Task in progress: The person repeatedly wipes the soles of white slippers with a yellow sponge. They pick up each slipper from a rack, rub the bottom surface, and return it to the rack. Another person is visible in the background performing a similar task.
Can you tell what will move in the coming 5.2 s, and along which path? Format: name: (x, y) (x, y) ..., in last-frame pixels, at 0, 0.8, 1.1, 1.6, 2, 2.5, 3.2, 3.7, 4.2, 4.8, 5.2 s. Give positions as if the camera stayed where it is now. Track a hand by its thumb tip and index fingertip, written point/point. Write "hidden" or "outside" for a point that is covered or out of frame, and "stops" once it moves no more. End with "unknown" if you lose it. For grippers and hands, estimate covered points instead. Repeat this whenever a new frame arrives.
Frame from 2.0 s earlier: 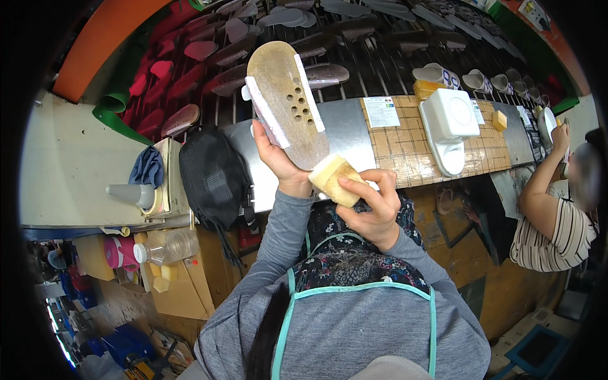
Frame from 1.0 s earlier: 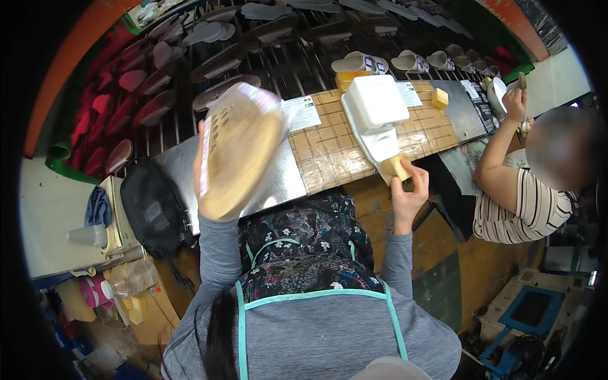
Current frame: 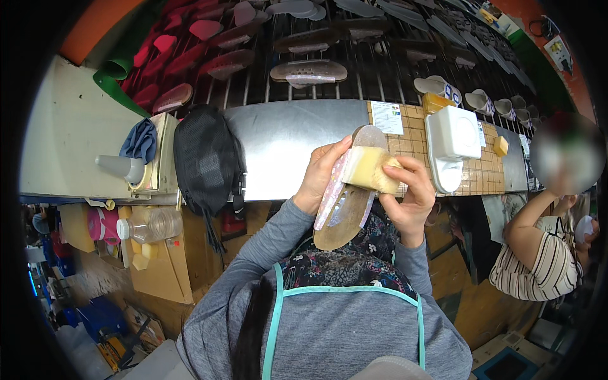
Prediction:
yellow sponge: (371, 169) (362, 205) (363, 196) (361, 202) (349, 205) (364, 197) (354, 192) (365, 196) (432, 203) (449, 206) (452, 199)
white slipper with perforated tan sole: (349, 190) (354, 130) (335, 109) (317, 131) (314, 131) (304, 141) (340, 152) (335, 114) (347, 56) (327, 55) (327, 55)
white slipper with perforated tan sole: (437, 88) (437, 88) (437, 88) (437, 88) (437, 88) (437, 88) (437, 88) (437, 88) (437, 88) (461, 91) (442, 135)
left hand: (346, 136)/(361, 148) (341, 86)/(357, 96) (299, 73)/(324, 81) (300, 84)/(324, 90) (284, 89)/(321, 90) (255, 108)/(295, 93) (316, 111)/(338, 113) (312, 69)/(328, 74) (338, 60)/(332, 60) (422, 85)/(408, 80) (391, 141)/(377, 139)
right hand: (385, 191)/(385, 166) (375, 221)/(373, 202) (373, 217)/(380, 193) (368, 218)/(365, 196) (360, 222)/(356, 201) (357, 211)/(373, 197) (354, 208)/(365, 194) (364, 215)/(375, 194) (428, 212)/(441, 204) (444, 215)/(457, 206) (447, 209)/(458, 197)

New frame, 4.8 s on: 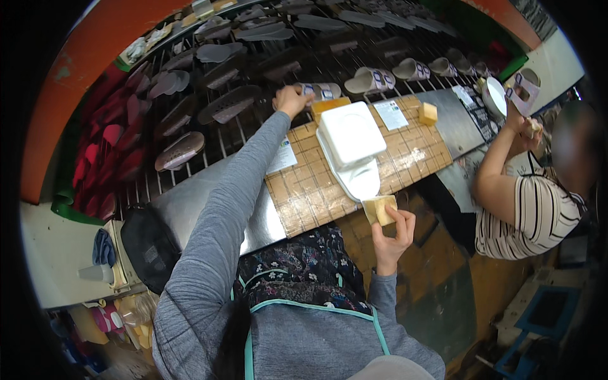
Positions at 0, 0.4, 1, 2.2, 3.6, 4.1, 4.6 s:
yellow sponge: (380, 210) (378, 203) (282, 217) (262, 249) (245, 231) (255, 237) (379, 196)
white slipper with perforated tan sole: (317, 92) (266, 176) (232, 247) (218, 240) (162, 224) (156, 227) (190, 217)
left hand: (315, 95)/(303, 95) (281, 178)/(268, 182) (230, 219)/(262, 205) (230, 201)/(262, 188) (175, 212)/(188, 187) (189, 190)/(208, 169) (170, 207)/(189, 174)
right hand: (378, 221)/(388, 207) (378, 215)/(384, 199) (298, 239)/(291, 221) (283, 262)/(264, 251) (256, 251)/(249, 237) (271, 254)/(260, 240) (383, 208)/(387, 194)

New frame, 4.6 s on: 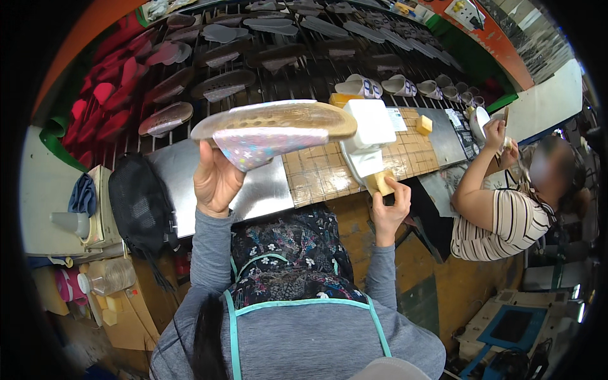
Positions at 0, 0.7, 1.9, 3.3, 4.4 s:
yellow sponge: (380, 182) (277, 232) (272, 215) (276, 210) (296, 168)
white slipper with perforated tan sole: (274, 128) (263, 196) (247, 146) (215, 169) (267, 199)
left hand: (193, 147)/(225, 118) (243, 155)/(269, 158) (206, 114)/(232, 113) (165, 150)/(194, 130) (252, 154)/(263, 172)
right hand: (382, 193)/(388, 181) (294, 238)/(283, 216) (287, 234)/(278, 214) (276, 225)/(284, 207) (291, 193)/(301, 168)

